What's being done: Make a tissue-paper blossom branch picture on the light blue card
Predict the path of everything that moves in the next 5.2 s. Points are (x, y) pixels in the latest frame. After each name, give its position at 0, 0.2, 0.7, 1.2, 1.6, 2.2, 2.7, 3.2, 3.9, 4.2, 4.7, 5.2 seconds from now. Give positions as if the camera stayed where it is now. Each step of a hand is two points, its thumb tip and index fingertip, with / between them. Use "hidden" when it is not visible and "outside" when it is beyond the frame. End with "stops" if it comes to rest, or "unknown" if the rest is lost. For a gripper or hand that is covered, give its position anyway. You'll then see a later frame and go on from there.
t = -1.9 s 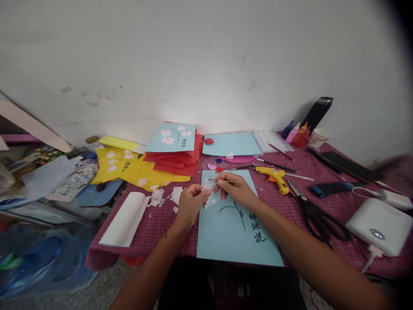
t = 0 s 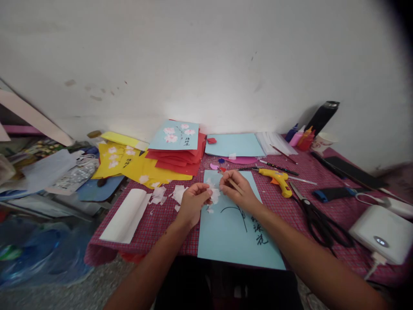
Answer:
pale pink tissue square: (212, 190) (210, 190) (210, 188) (202, 187) (204, 186) (208, 186) (208, 186) (208, 186) (211, 187) (213, 188) stops
left hand: (213, 192)/(209, 188) (212, 190)/(208, 187) (211, 191)/(209, 186) (202, 185)/(198, 182) (202, 188)/(198, 181) (207, 190)/(203, 183) (205, 191)/(203, 181) (207, 187)/(204, 181) (210, 187)/(207, 183) (213, 191)/(212, 185) stops
right hand: (221, 187)/(226, 182) (216, 194)/(221, 189) (220, 190)/(222, 187) (225, 200)/(224, 196) (225, 184)/(221, 183) (223, 179)/(216, 183) (226, 176)/(219, 179) (224, 178)/(217, 181) (222, 181)/(219, 185) (223, 183)/(220, 182) (223, 184)/(221, 183) (224, 179)/(224, 185)

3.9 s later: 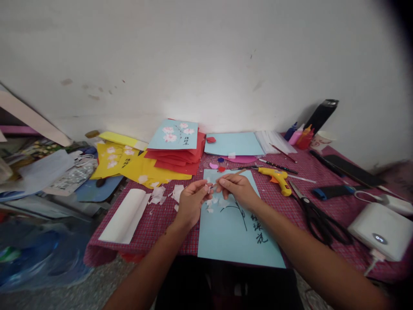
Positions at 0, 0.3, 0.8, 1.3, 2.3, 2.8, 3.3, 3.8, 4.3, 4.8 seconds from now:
thin wooden pencil-like stick: (230, 177) (231, 177) (230, 177) (231, 176) (248, 165) (235, 174) stops
pale pink tissue square: (217, 202) (217, 202) (217, 202) (217, 202) (219, 197) (213, 186) (212, 185) (213, 186) stops
left hand: (209, 187)/(207, 182) (213, 190)/(211, 184) (213, 190)/(212, 184) (214, 190)/(213, 185) (221, 197)/(223, 198) (211, 186)/(210, 185) (210, 188)/(212, 183) (212, 186)/(212, 183) (213, 186)/(213, 184) (214, 187)/(215, 186)
right hand: (221, 180)/(218, 184) (223, 182)/(219, 181) (222, 184)/(220, 182) (223, 178)/(223, 184) (240, 163)/(240, 170) (229, 174)/(229, 179) (227, 173)/(227, 178) (225, 176)/(223, 181) (223, 182)/(221, 179) (224, 182)/(222, 181)

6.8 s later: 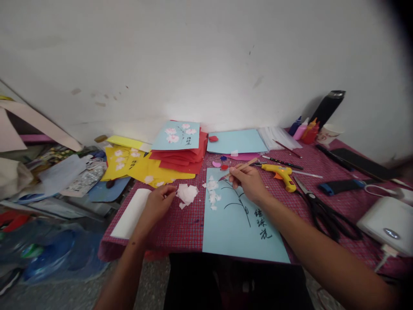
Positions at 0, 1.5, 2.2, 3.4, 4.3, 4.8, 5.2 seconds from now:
thin wooden pencil-like stick: (239, 169) (239, 170) (240, 167) (231, 189) (242, 184) (241, 183) (243, 174)
pale pink tissue square: hidden (186, 189) (189, 185) (206, 172) (219, 179) (211, 176) (211, 176)
pale pink tissue square: hidden hidden hidden hidden (223, 180) (227, 176) (225, 190)
left hand: (175, 192)/(178, 190) (185, 190)/(186, 193) (189, 188)/(187, 191) (207, 171)/(204, 174) (219, 180)/(216, 185) (214, 176)/(209, 176) (213, 175)/(212, 175)
right hand: (231, 168)/(232, 175) (231, 169)/(231, 174) (233, 166)/(228, 170) (229, 198)/(225, 197) (228, 176)/(232, 173) (231, 177)/(232, 175) (234, 170)/(228, 165)

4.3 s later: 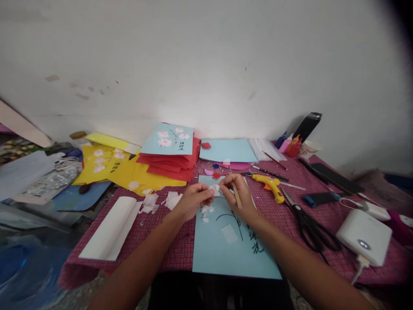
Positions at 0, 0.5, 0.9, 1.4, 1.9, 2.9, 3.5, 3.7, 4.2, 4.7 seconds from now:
thin wooden pencil-like stick: (237, 196) (235, 194) (238, 186) (235, 187) (234, 184) stops
pale pink tissue square: (214, 189) (205, 185) (205, 186) (208, 184) (209, 186) (212, 189) (215, 190) (215, 190) (216, 190) (209, 186)
pale pink tissue square: (217, 190) (221, 186) (219, 200) stops
left hand: (214, 191)/(210, 195) (208, 186)/(203, 186) (207, 184)/(205, 185) (210, 187)/(210, 185) (211, 190)/(213, 184) (214, 190)/(215, 189) (215, 192)/(217, 192) (215, 192)/(218, 192) (216, 193)/(219, 193) (203, 190)/(211, 185)
right hand: (222, 187)/(227, 183) (226, 187)/(227, 185) (229, 181)/(223, 175) (223, 183)/(216, 184) (224, 182)/(218, 184) (221, 184)/(221, 190) (222, 187)/(220, 186) (222, 186)/(220, 186) (220, 183)/(222, 191) (225, 184)/(228, 191)

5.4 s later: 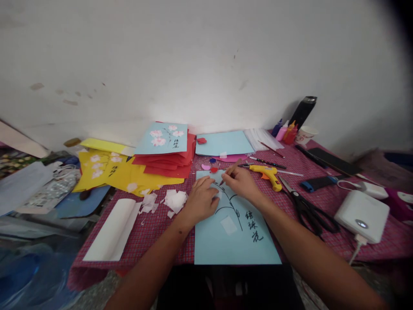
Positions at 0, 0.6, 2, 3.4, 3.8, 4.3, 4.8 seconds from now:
pale pink tissue square: (217, 193) (217, 193) (208, 177) (210, 179) (209, 180) (212, 183) (215, 185)
left hand: (218, 199)/(220, 195) (216, 197)/(218, 190) (205, 179)/(205, 178) (211, 185)/(212, 182) (212, 185)/(211, 186) (212, 184)/(213, 183) (214, 188)/(218, 187)
right hand: (224, 175)/(225, 181) (223, 176)/(225, 182) (222, 173)/(223, 175) (223, 171)/(223, 175) (221, 172)/(222, 175) (219, 177)/(219, 177) (218, 182)/(217, 180)

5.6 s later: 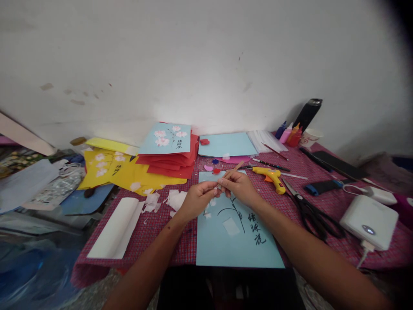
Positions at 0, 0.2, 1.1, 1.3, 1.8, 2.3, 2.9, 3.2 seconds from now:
thin wooden pencil-like stick: (230, 175) (231, 173) (240, 169) (242, 168) (243, 168) (248, 165) (253, 164) (237, 171)
pale pink tissue square: (218, 184) (217, 184) (210, 184) (206, 188) (206, 188) (206, 188) hidden hidden
pale pink tissue square: (231, 226) (231, 226) (231, 226) (231, 226) (231, 226) (233, 223) (216, 189) (210, 184)
left hand: (217, 191)/(223, 187) (216, 190)/(222, 185) (208, 188)/(215, 184) (225, 217)/(231, 212) (229, 227)/(235, 230) (229, 227)/(238, 221) (216, 188)/(218, 190) (209, 184)/(210, 184)
right hand: (220, 180)/(223, 187) (220, 179)/(223, 187) (230, 168)/(232, 176) (232, 166)/(233, 175) (234, 165)/(235, 173) (236, 163)/(238, 171) (240, 161)/(239, 168) (228, 171)/(229, 176)

